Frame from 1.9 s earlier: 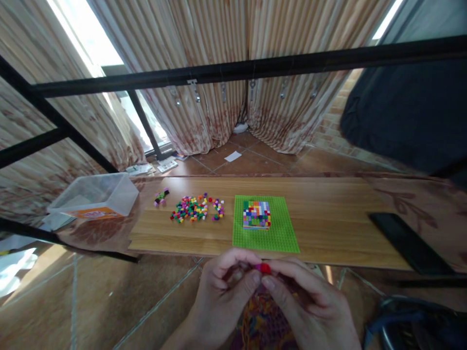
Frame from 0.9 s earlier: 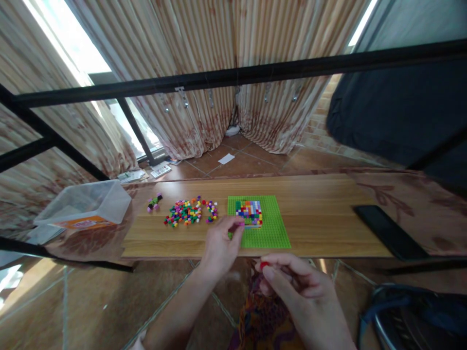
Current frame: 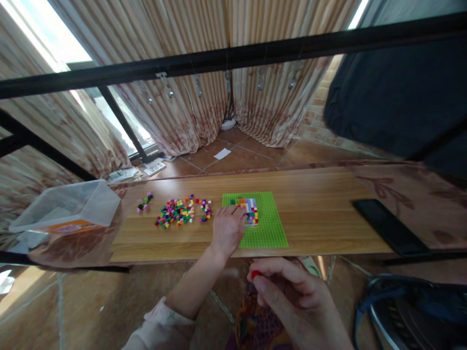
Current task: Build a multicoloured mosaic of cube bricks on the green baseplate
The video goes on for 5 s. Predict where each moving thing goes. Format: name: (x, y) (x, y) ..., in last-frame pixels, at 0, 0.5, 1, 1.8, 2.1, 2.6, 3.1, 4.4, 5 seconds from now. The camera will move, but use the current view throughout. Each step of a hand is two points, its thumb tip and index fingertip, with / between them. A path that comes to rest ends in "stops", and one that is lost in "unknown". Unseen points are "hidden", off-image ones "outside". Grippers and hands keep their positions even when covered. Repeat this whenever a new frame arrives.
red cube brick: (255, 275) (255, 275) (253, 276) (259, 266) (258, 269) (239, 234) hidden hidden hidden
left hand: (246, 216)/(246, 216) (244, 220)/(248, 216) (244, 224)/(248, 215) (245, 270)/(250, 254) (255, 279)/(261, 265) (237, 239)/(239, 234) (242, 215)/(245, 217) (238, 224)/(250, 208) (222, 232)/(227, 215)
right hand: (255, 277)/(251, 276) (256, 277)/(251, 276) (253, 278)/(250, 274) (261, 272)/(257, 263) (259, 275)/(259, 269) (265, 265)/(260, 260) (261, 266)/(255, 263) (260, 266)/(255, 266) (260, 276)/(255, 270)

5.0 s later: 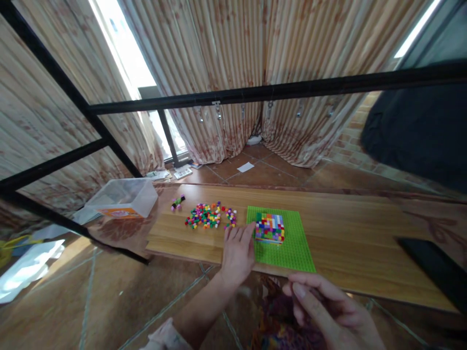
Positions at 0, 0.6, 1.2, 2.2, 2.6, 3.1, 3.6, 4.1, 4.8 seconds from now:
left hand: (248, 241)/(254, 225) (217, 225)/(217, 227) (245, 232)/(249, 234) (265, 234)/(268, 231) (264, 232)/(268, 230) (268, 231)/(271, 231) (267, 229)/(270, 231) (267, 233)/(269, 235) (245, 245)/(243, 241)
right hand: (293, 288)/(286, 282) (290, 286)/(284, 281) (292, 285)/(284, 281) (293, 279)/(285, 278) (294, 280)/(286, 279) (295, 279)/(286, 279) (295, 277)/(287, 278) (294, 279)/(285, 281) (294, 283)/(286, 281)

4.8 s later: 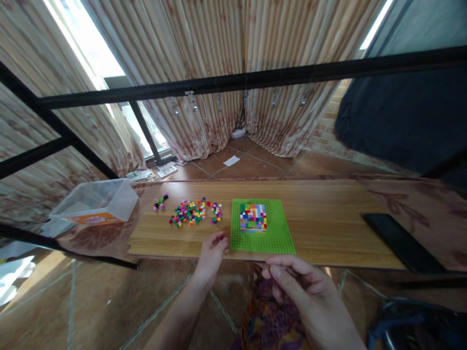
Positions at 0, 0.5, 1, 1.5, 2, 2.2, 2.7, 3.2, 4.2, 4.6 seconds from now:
white cube brick: hidden (228, 239) (234, 233) (244, 216) hidden hidden hidden hidden hidden hidden
left hand: (230, 237)/(228, 234) (232, 238)/(231, 235) (234, 234)/(235, 230) (245, 220)/(247, 218) (248, 219)/(251, 221) (249, 218)/(251, 219) (247, 220)/(250, 218) (246, 223)/(252, 223) (210, 228)/(214, 222) (211, 224)/(214, 223)

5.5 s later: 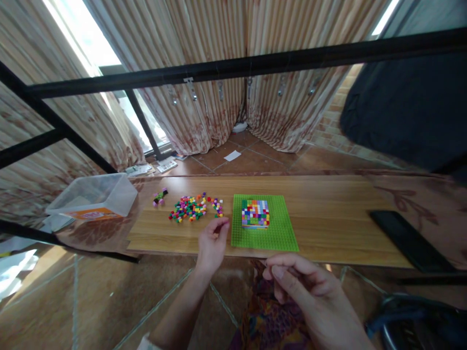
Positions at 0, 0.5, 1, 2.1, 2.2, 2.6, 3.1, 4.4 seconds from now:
left hand: (228, 224)/(229, 221) (244, 216)/(248, 216) (249, 215)/(252, 216) (225, 221)/(227, 212) (214, 222)/(217, 215) (216, 220)/(219, 215) (214, 221)/(216, 216) (246, 215)/(250, 215)

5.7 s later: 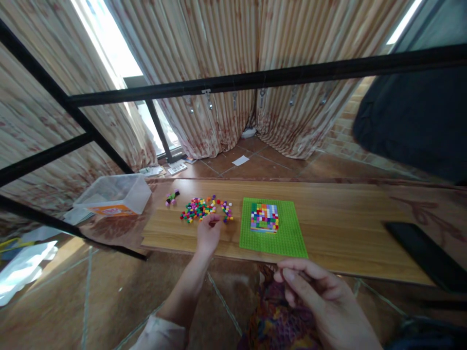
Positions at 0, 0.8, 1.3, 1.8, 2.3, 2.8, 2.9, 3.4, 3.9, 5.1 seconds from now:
purple cube brick: hidden hidden (243, 222) (252, 216) hidden hidden hidden hidden hidden hidden
left hand: (222, 223)/(223, 219) (231, 223)/(233, 222) (244, 222)/(249, 220) (249, 220)/(255, 217) (249, 217)/(251, 213) (254, 214)/(253, 213) (254, 214)/(253, 213) (253, 214)/(253, 216) (254, 217)/(254, 220) (206, 225)/(206, 219)

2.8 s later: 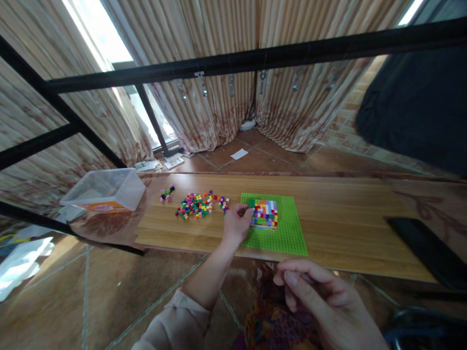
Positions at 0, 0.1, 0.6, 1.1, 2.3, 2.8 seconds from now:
left hand: (252, 210)/(251, 209) (252, 210)/(251, 209) (251, 210)/(251, 212) (252, 214)/(252, 217) (202, 222)/(201, 215) (245, 224)/(251, 223)

